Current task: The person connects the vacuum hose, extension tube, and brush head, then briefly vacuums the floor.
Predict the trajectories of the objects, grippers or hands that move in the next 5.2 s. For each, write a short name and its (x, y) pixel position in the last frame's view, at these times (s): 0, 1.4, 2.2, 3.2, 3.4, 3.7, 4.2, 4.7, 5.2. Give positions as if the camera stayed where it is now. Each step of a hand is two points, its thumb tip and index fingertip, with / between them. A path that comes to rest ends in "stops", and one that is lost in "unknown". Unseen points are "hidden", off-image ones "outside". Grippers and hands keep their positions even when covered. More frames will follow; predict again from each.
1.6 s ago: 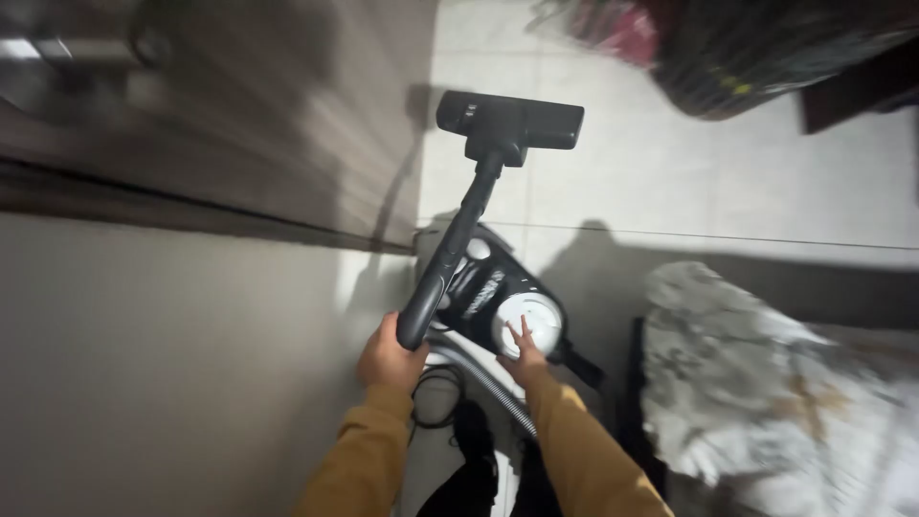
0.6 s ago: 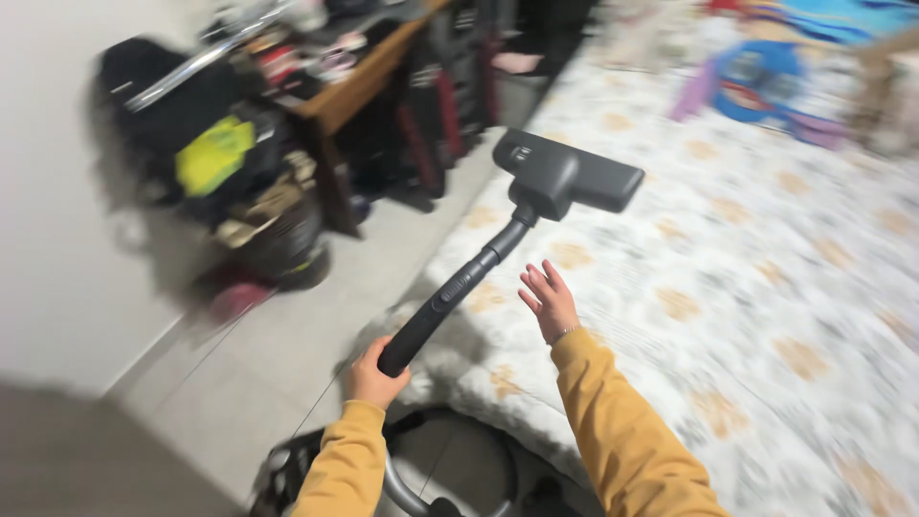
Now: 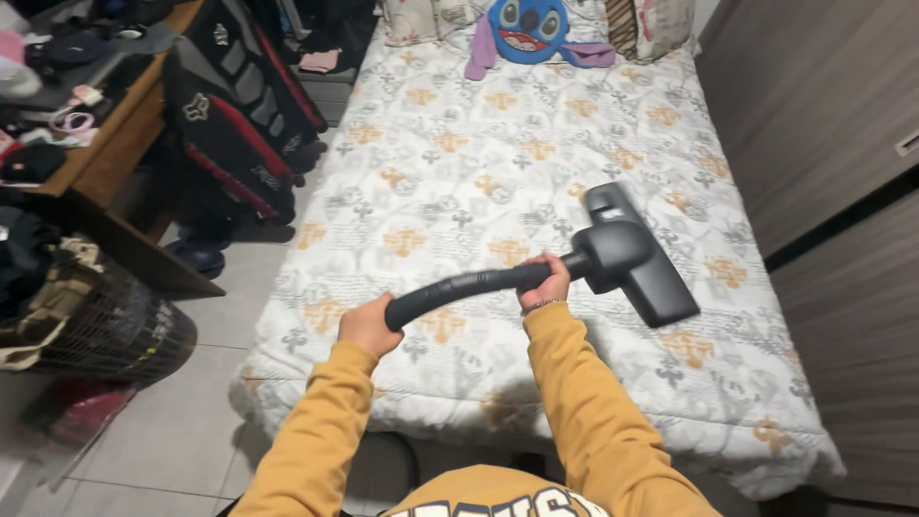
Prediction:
black vacuum brush head: (632, 254) (562, 227) stops
gray vacuum hose with black curved handle: (385, 319) (471, 257) (509, 225) (468, 246) stops
left hand: (400, 329)/(394, 307) (468, 356)/(432, 307) (350, 209)/(352, 211) (451, 295)/(433, 274) (440, 285)/(425, 273) (370, 304)/(358, 299) (206, 480)/(188, 480) outside/(108, 515) outside
right hand: (546, 251)/(546, 257) (464, 249)/(472, 241) (547, 200)/(542, 202) (557, 221)/(572, 218) (539, 236)/(539, 231) (484, 237)/(475, 229) (338, 307)/(326, 303) (248, 373)/(238, 368) (162, 368)/(154, 363)

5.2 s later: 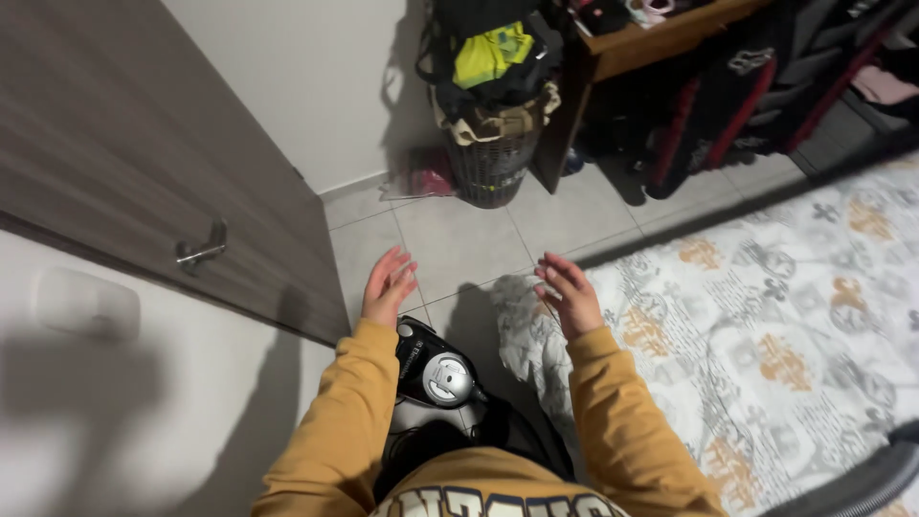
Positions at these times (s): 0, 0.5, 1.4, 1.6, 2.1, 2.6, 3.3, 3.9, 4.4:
chrome telescopic extension tube: hidden outside outside outside outside outside outside (545, 168) (506, 307)
left hand: (407, 270)/(396, 245) (419, 193)/(402, 165) (413, 59)/(408, 40) (423, 44)/(420, 27) (474, 7)/outside (499, 13)/(506, 9) (532, 26)/(544, 28) (567, 115)/(573, 123) (580, 206)/(593, 213)
right hand: (551, 269)/(546, 254) (552, 182)/(548, 169) (530, 53)/(530, 46) (530, 37)/(531, 32) (536, 0)/outside outside (550, 48)/(577, 49) (533, 191)/(557, 208) (497, 316)/(518, 336)

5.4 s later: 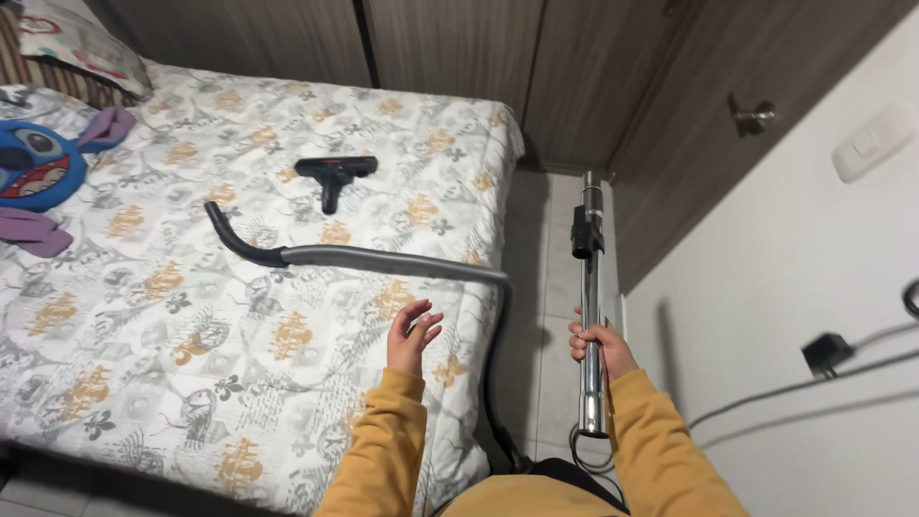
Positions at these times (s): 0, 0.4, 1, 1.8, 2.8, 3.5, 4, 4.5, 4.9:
gray vacuum hose with black curved handle: (337, 256) (337, 256) (337, 256) (337, 256) (337, 256) (337, 256) (335, 233) (330, 222) (345, 179)
chrome telescopic extension tube: (592, 302) (544, 251) (528, 233) (615, 131) (493, 54) (412, 98) (395, 118) (391, 113) (396, 101)
left hand: (425, 314)/(422, 300) (401, 292)/(396, 281) (407, 280)/(401, 270) (531, 149)/(527, 142) (439, 94)/(432, 93) (383, 180)/(372, 185) (342, 224)/(336, 245) (320, 218)/(325, 227) (347, 176)/(329, 182)
right hand: (585, 331)/(577, 305) (544, 284)/(533, 262) (530, 268)/(517, 247) (611, 164)/(600, 153) (503, 80)/(488, 79) (426, 116)/(411, 122) (414, 132)/(403, 137) (419, 129)/(407, 135) (413, 119)/(402, 122)

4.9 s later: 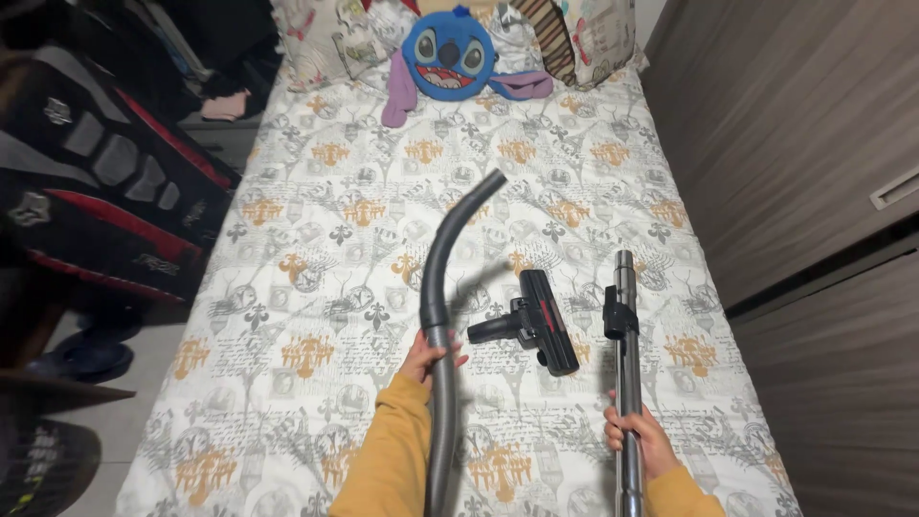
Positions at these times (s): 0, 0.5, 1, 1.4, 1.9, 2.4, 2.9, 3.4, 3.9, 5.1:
gray vacuum hose with black curved handle: (439, 345) (466, 419) outside outside outside outside outside outside outside outside
chrome telescopic extension tube: (629, 381) (687, 400) (747, 423) (862, 439) outside outside outside (909, 485) (850, 477) outside
left hand: (443, 348)/(439, 319) (465, 395)/(461, 358) outside/(531, 460) outside outside outside outside outside outside outside
right hand: (620, 418)/(611, 393) (682, 416)/(662, 406) (750, 433)/(715, 421) (796, 423)/(793, 432) (863, 437)/(852, 443) (846, 474)/(848, 478) (811, 444)/(806, 466) (786, 459)/(790, 476) (770, 478)/(765, 481) (721, 465)/(701, 422)

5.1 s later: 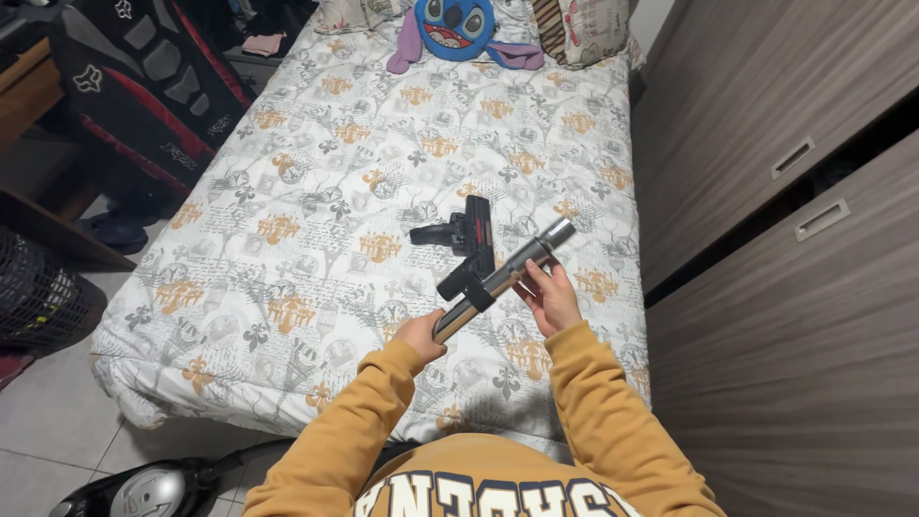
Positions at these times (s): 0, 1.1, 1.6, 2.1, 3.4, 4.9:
black vacuum brush head: (468, 233) (468, 233) (468, 233) (488, 236) (510, 208) (535, 223)
gray vacuum hose with black curved handle: (230, 462) hidden hidden hidden (245, 433) (256, 450)
chrome telescopic extension tube: (462, 310) (417, 285) (374, 277) (377, 284) (453, 341) (453, 347)
left hand: (443, 346)/(444, 322) (412, 307)/(411, 274) (377, 293)/(366, 275) (377, 297)/(368, 284) (447, 354)/(447, 330) (451, 364)/(453, 339)
right hand: (531, 264)/(535, 249) (428, 266)/(423, 269) (432, 240)/(437, 242) (473, 227)/(463, 238) (504, 294)/(499, 274) (538, 265)/(509, 254)

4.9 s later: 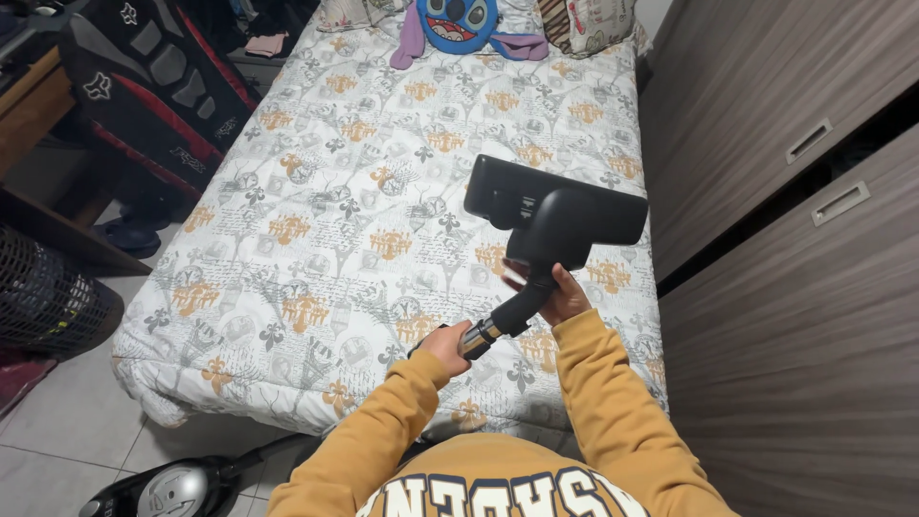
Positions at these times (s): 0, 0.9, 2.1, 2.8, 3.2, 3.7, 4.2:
black vacuum brush head: (554, 215) (560, 225) (544, 220) (551, 213) (579, 183) (598, 150) (612, 145)
chrome telescopic extension tube: (470, 345) (459, 342) (462, 333) (478, 324) (485, 303) (478, 298) (497, 289)
left hand: (468, 362)/(470, 336) (458, 349)/(459, 330) (461, 342)/(459, 323) (492, 340)/(473, 305) (483, 335)/(465, 304) (471, 336)/(457, 308) (471, 340)/(457, 312)
right hand: (558, 259)/(527, 249) (540, 251)/(521, 260) (520, 275)/(502, 264) (508, 265)/(511, 264) (539, 222)/(541, 222) (514, 240)/(501, 259) (485, 270)/(482, 285)

